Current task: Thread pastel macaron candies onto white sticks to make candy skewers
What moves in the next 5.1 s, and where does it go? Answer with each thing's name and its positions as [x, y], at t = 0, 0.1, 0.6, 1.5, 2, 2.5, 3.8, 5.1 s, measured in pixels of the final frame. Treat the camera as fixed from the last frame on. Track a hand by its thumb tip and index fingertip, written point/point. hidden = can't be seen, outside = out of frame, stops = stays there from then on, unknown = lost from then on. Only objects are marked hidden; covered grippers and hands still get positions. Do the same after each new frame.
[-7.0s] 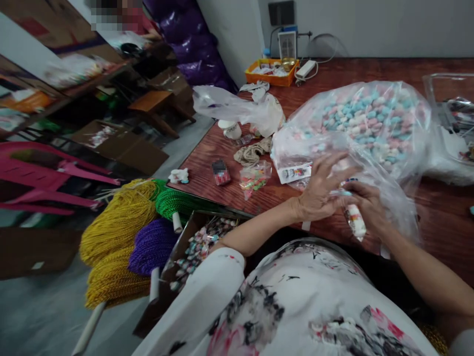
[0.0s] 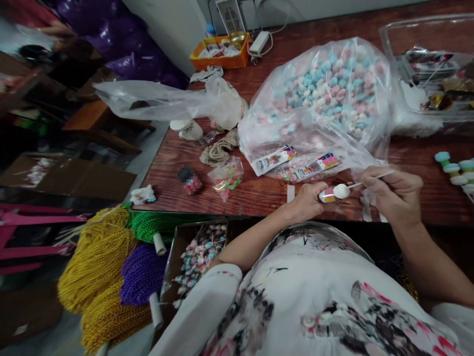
pastel candy skewer: [335, 193] [332, 195] [329, 197] [316, 186] [325, 198] [309, 209] [297, 209] [319, 201]
clear printed candy wrapper: [326, 196] [326, 197] [327, 198] [316, 186] [325, 200] [307, 212] [295, 209] [318, 202]
left hand: [344, 213]/[330, 201] [345, 213]/[330, 201] [346, 209]/[335, 201] [323, 176]/[321, 182] [328, 187]/[332, 192] [326, 198]/[322, 202] [308, 215]/[307, 219] [328, 201]/[325, 209]
right hand: [359, 182]/[357, 185] [352, 184]/[349, 189] [336, 190]/[335, 194] [337, 176]/[331, 172] [329, 185]/[328, 187] [332, 197]/[319, 193] [329, 208]/[325, 210] [330, 200]/[321, 196]

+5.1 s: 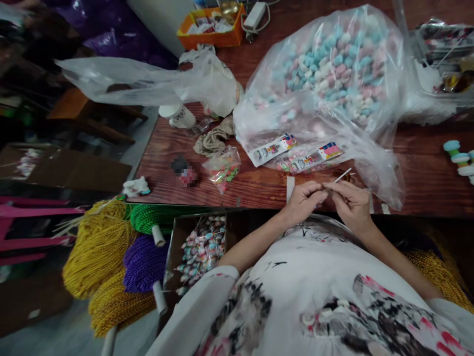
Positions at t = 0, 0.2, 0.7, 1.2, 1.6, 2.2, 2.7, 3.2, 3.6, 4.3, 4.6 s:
pastel candy skewer: [320, 193] [317, 196] [321, 194] [308, 224] [308, 229] [312, 221] [321, 172] [318, 193] [323, 207] [294, 206] [228, 235]
clear printed candy wrapper: [318, 195] [316, 198] [319, 196] [306, 224] [305, 228] [308, 220] [319, 172] [318, 195] [324, 210] [293, 206] [226, 236]
gold twist tie: hidden [323, 188] [331, 186] [330, 215] [332, 223] [329, 228] hidden hidden hidden hidden hidden
left hand: [329, 193]/[325, 202] [325, 192]/[321, 201] [333, 191]/[330, 199] [331, 227]/[327, 227] [333, 241]/[326, 236] [312, 226]/[312, 219] [331, 211]/[328, 218] [313, 173]/[318, 159] [315, 198]/[301, 151] [287, 211]/[295, 199] [230, 242]/[234, 233]
right hand: [332, 192]/[321, 188] [328, 194]/[324, 178] [328, 196]/[331, 196] [343, 228]/[332, 232] [347, 240]/[330, 240] [336, 231]/[331, 235] [330, 176]/[329, 184] [321, 179]/[316, 176] [314, 183]/[311, 181] [292, 212]/[303, 213] [299, 207]/[296, 203]

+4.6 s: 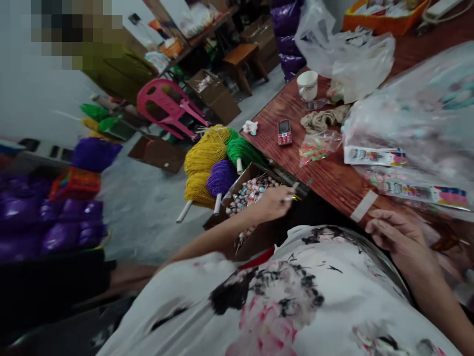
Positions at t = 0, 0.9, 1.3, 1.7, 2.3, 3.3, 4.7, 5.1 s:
clear printed candy wrapper: hidden hidden hidden hidden hidden [416, 184] [409, 212] [412, 223]
left hand: [286, 202]/[292, 198] [410, 186]/[406, 188] [415, 186]/[411, 187] [419, 186]/[410, 187] [410, 182]/[406, 184] [414, 184]/[403, 186] [415, 217]/[397, 210] [410, 224]/[413, 220]
right hand: [375, 222]/[370, 215] outside outside outside outside unknown

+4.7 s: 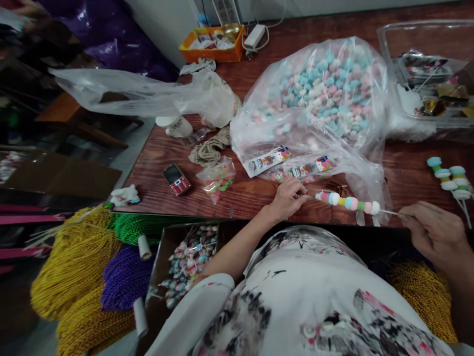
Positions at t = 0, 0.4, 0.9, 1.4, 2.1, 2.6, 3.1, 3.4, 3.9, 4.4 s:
pastel candy skewer: [350, 203] [341, 209] [333, 212] [329, 208] [338, 215] [331, 206] [330, 211] [328, 213] stops
clear printed candy wrapper: [309, 195] [314, 202] [315, 209] [313, 207] [322, 216] [310, 205] [314, 208] [307, 206] [311, 211] [316, 211]
left hand: [313, 197]/[303, 198] [313, 203]/[313, 200] [331, 223]/[320, 210] [312, 213]/[316, 205] [340, 241]/[334, 223] [314, 217]/[311, 211] [310, 214]/[315, 209] [327, 228]/[312, 215] [322, 224]/[315, 215] [312, 213]/[319, 210]
right hand: [404, 217]/[400, 218] [389, 224]/[382, 223] [381, 217]/[372, 220] [369, 202]/[364, 206] [381, 203]/[372, 211] [377, 198]/[371, 202] [372, 206]/[367, 211] [377, 209]/[365, 212] [375, 210]/[362, 213] [372, 218]/[364, 220]

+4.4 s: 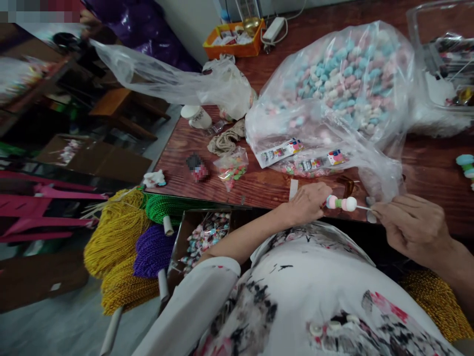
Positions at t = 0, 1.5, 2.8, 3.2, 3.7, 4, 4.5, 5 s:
pastel candy skewer: [335, 203] [336, 182] [312, 186] [312, 179] stops
clear printed candy wrapper: [324, 203] [317, 159] [302, 170] [306, 169] [307, 173] [312, 175] stops
left hand: [320, 205]/[327, 202] [323, 180]/[298, 136] [285, 147]/[306, 168] [291, 149]/[313, 158] [301, 149]/[310, 155] [309, 153]/[316, 167] [319, 158]/[312, 170] [309, 154]/[313, 170]
right hand: [382, 211]/[373, 212] [354, 206]/[347, 208] [328, 211]/[325, 219] [325, 207]/[321, 214] [324, 207]/[318, 213] [325, 208]/[320, 206] [322, 200]/[320, 211] [336, 194]/[330, 193]

